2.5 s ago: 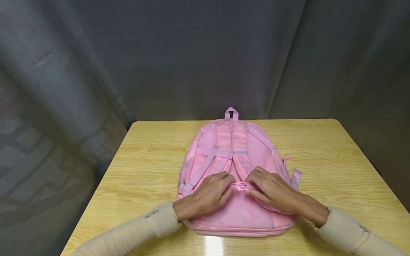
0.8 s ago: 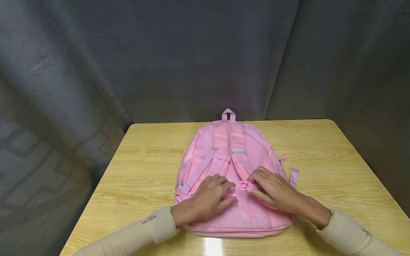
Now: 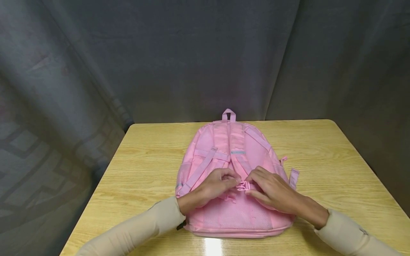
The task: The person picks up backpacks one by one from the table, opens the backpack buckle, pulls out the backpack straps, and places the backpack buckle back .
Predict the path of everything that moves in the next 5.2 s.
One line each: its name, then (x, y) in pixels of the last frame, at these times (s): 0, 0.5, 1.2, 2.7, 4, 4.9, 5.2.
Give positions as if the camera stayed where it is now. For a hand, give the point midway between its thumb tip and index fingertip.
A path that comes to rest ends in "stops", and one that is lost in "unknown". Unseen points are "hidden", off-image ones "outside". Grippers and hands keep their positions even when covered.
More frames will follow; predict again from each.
left hand: (244, 182) (243, 187) (245, 188) (246, 188) (247, 190) stops

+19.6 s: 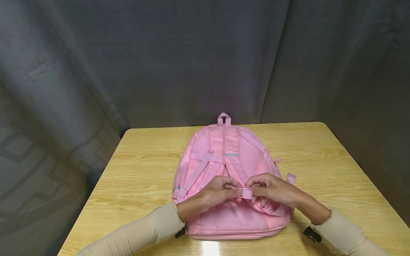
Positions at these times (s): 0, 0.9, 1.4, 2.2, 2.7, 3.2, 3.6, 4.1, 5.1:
pink backpack chest strap: (247, 193) (245, 194) (243, 196) (241, 194) (239, 193) (238, 191) (237, 192) (237, 193) (244, 198)

